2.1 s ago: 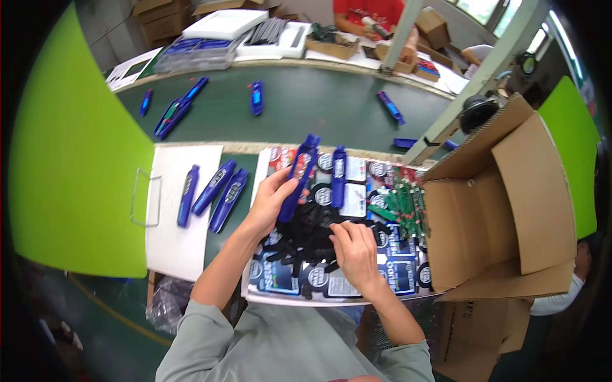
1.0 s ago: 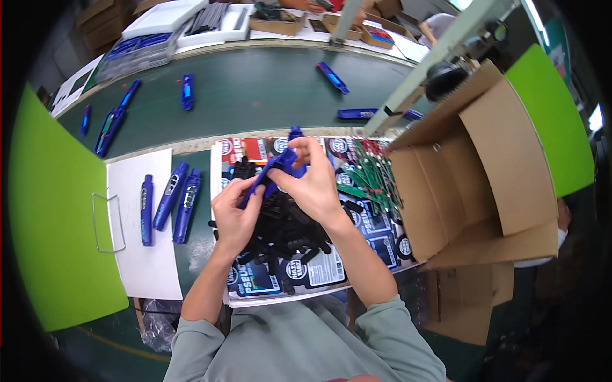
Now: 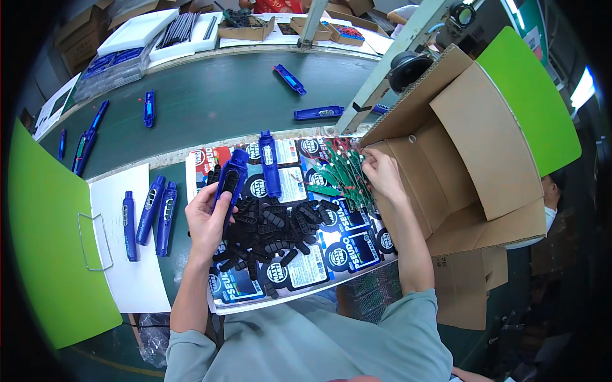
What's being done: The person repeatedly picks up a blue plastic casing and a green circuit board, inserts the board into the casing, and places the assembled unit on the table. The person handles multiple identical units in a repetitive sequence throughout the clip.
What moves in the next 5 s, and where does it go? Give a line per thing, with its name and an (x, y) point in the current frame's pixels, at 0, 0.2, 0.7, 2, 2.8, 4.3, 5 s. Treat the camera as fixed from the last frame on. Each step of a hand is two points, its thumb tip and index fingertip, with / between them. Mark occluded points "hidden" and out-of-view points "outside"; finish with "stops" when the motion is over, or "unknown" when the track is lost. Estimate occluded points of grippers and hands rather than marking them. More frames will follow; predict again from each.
blue plastic casing: (229, 186) (227, 185) (207, 197) (229, 207) (233, 210) (182, 109) (154, 121)
blue plastic casing: (318, 113) (318, 113) (318, 113) (318, 113) (318, 113) (318, 113) (249, 89)
green circuit board with wires: hidden (369, 173) (251, 222) (221, 215) (244, 196) hidden (154, 122)
black button strip: (230, 181) (233, 180) (239, 170) (256, 174) hidden hidden hidden
black button strip: hidden hidden hidden hidden hidden (288, 205) (291, 188)
left hand: (229, 194)/(229, 183) (232, 193)/(232, 183) (226, 182)/(239, 173) (244, 186)/(257, 175) (254, 189)/(260, 172) (192, 104)/(193, 92) (235, 110)/(239, 106)
right hand: (366, 164)/(365, 152) (375, 165)/(370, 151) (327, 173)/(327, 152) (270, 175)/(266, 158) (269, 170)/(279, 140) (289, 207)/(290, 201) (295, 197)/(287, 180)

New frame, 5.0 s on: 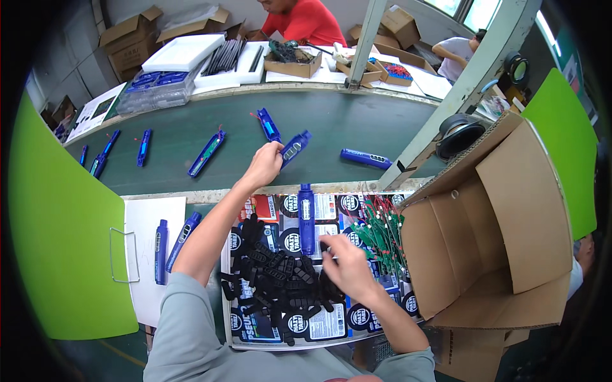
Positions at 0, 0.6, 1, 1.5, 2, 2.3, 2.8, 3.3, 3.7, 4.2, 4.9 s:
blue plastic casing: (291, 151) (279, 267) (282, 296) (279, 288) (288, 280) (281, 288) (259, 299) (258, 306) (263, 310) (281, 309) (222, 157)
green circuit board with wires: hidden hidden hidden hidden (403, 253) (382, 276) (296, 314) (252, 326) (253, 328) (282, 308) (224, 155)
black button strip: (325, 247) (319, 218) (310, 226) (278, 229) (292, 235) (306, 241) (304, 243) (306, 244) (309, 245) hidden hidden
left hand: (278, 154)/(282, 148) (298, 224)/(300, 205) (306, 235)/(306, 222) (275, 241)/(277, 227) (288, 248)/(290, 236) (300, 255)/(305, 242) (291, 251)/(303, 236) (289, 255)/(303, 240) (292, 256)/(306, 240) (308, 264)/(311, 238) (224, 153)/(224, 143)
right hand: (327, 256)/(322, 239) (326, 217)/(332, 207) (317, 225)/(331, 218) (402, 224)/(404, 218) (406, 220)/(408, 215) (404, 227)/(406, 224) (354, 259)/(360, 241) (313, 264)/(318, 249) (311, 266)/(314, 252) (314, 246)/(329, 228) (318, 256)/(321, 250)

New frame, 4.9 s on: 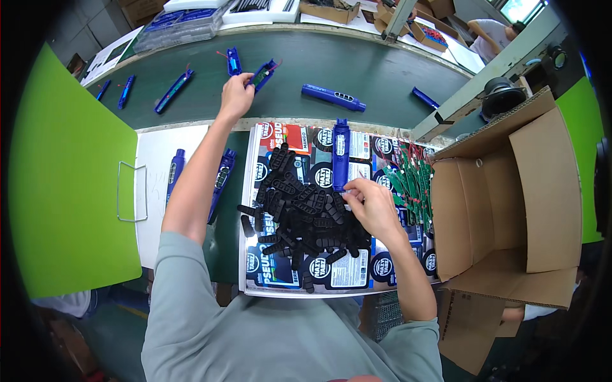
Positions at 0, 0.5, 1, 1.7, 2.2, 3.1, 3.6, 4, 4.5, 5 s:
blue plastic casing: (258, 78) (256, 76) (180, 90) stops
blue plastic casing: (334, 97) (334, 97) (349, 63) (384, 185) (409, 212) (354, 199) (330, 216) (328, 214) (358, 213) (283, 105)
green circuit board with wires: (259, 77) (258, 74) (180, 90) stops
green circuit board with wires: hidden hidden hidden hidden hidden (439, 188) (341, 215) (334, 211) (351, 187) (283, 99)
black button strip: hidden (342, 196) (384, 178) (352, 169) (353, 182) (330, 176) (340, 168) (340, 169) hidden hidden
left hand: (251, 85)/(251, 75) (244, 85)/(245, 74) (320, 93)/(320, 83) (342, 179)/(349, 162) (338, 192)/(344, 181) (324, 191)/(328, 176) (319, 179)/(335, 161) (320, 181)/(334, 162) (341, 194)/(349, 169) (278, 109)/(279, 96)
right hand: (347, 195)/(350, 190) (346, 201)/(348, 187) (382, 184)/(382, 173) (365, 167)/(367, 161) (370, 189)/(386, 157) (439, 174)/(443, 160) (366, 196)/(373, 177) (360, 192)/(362, 175) (358, 178)/(385, 150) (373, 192)/(375, 182)

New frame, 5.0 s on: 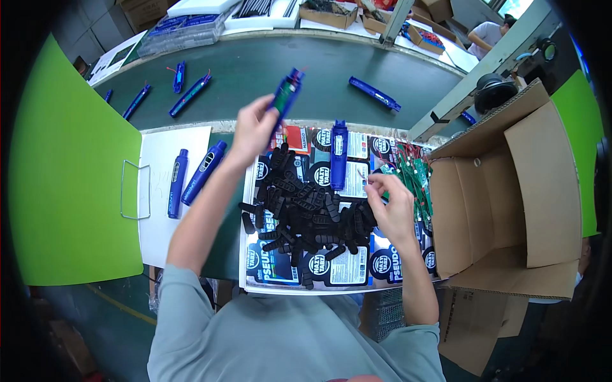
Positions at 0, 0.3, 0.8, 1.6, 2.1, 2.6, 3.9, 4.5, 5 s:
blue plastic casing: (281, 103) (256, 83) (158, 102) stops
blue plastic casing: (374, 94) (374, 94) (374, 94) (356, 115) (361, 164) (357, 173) (338, 189) (340, 191) (346, 193)
green circuit board with wires: (282, 100) (257, 83) (154, 104) stops
black button strip: hidden hidden (360, 193) (374, 153) (356, 163) (326, 166) (349, 167) (353, 169) (355, 170)
left hand: (277, 111)/(278, 99) (245, 90)/(246, 82) (301, 84)/(311, 71) (350, 153)/(340, 126) (345, 172)/(345, 158) (320, 178)/(325, 156) (333, 174)/(345, 158) (336, 177)/(350, 161) (339, 178)/(352, 161)
right hand: (370, 189)/(372, 179) (326, 218)/(332, 201) (357, 198)/(356, 187) (391, 152)/(396, 142) (364, 161)/(390, 143) (428, 177)/(432, 168) (370, 186)/(382, 170) (363, 182)/(372, 168) (363, 186)/(370, 171)

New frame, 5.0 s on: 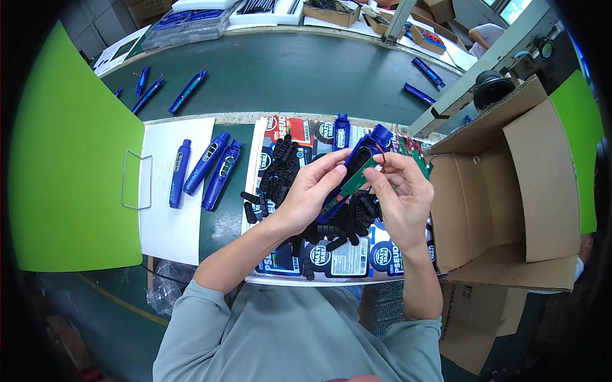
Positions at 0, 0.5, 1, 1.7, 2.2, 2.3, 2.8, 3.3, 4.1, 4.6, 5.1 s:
blue plastic casing: (353, 174) (379, 168) (335, 155) (256, 83) (182, 81) stops
blue plastic casing: (221, 175) (221, 175) (221, 175) (221, 175) (221, 175) (224, 173) (266, 162) (333, 172) (310, 159) (305, 160) (309, 167)
green circuit board with wires: (350, 185) (379, 166) (337, 150) (257, 80) (182, 81) stops
green circuit board with wires: hidden hidden hidden hidden hidden hidden hidden hidden (418, 168) (426, 165) (319, 187)
black button strip: hidden hidden hidden hidden (348, 188) (356, 186) (341, 183) (335, 171) (313, 151) (311, 151) (319, 156)
left hand: (343, 166)/(355, 152) (357, 180)/(360, 152) (334, 164)/(339, 143) (250, 84)/(255, 79) (218, 154)/(215, 147) (220, 176)/(216, 165) (254, 174)/(257, 159) (325, 186)/(323, 173) (310, 161)/(313, 151) (306, 162)/(310, 151) (306, 158)/(321, 149)
right hand: (367, 174)/(373, 160) (371, 161)/(398, 140) (362, 153)/(380, 132) (328, 197)/(320, 183) (353, 193)/(349, 181) (356, 193)/(354, 177) (349, 183)/(354, 173) (342, 171)/(356, 158) (412, 164)/(417, 154) (434, 157)/(438, 144) (349, 170)/(357, 151)

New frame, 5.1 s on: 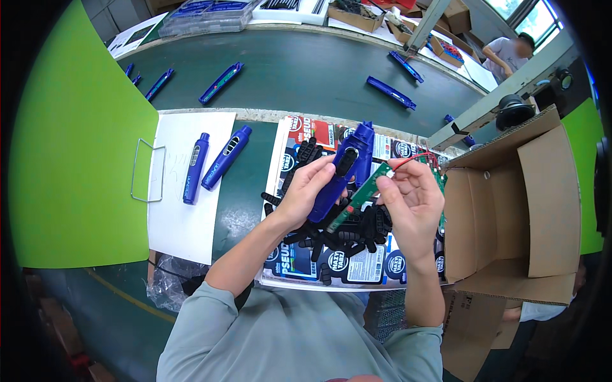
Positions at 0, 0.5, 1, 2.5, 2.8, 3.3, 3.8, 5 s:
blue plastic casing: (339, 174) (343, 174) (345, 177) (275, 73) (267, 78) (249, 76) stops
blue plastic casing: (391, 93) (391, 93) (391, 93) (391, 93) (391, 93) (391, 93) (397, 74) (446, 185)
green circuit board with wires: (360, 198) (339, 183) (340, 182) (279, 71) (269, 76) (249, 76) stops
black button strip: hidden hidden hidden hidden hidden (376, 188) (397, 174) (355, 162)
left hand: (335, 165)/(348, 156) (332, 165)/(347, 157) (337, 169)/(350, 159) (263, 81)/(266, 71) (252, 85)/(256, 77) (327, 83)/(341, 70) (350, 111)/(344, 99) (348, 172)/(351, 157)
right hand: (381, 181)/(390, 163) (361, 177)/(367, 166) (361, 173)/(368, 159) (361, 199)/(359, 192) (353, 203)/(349, 200) (384, 191)/(381, 184) (405, 175)/(408, 168) (443, 182)/(448, 176)

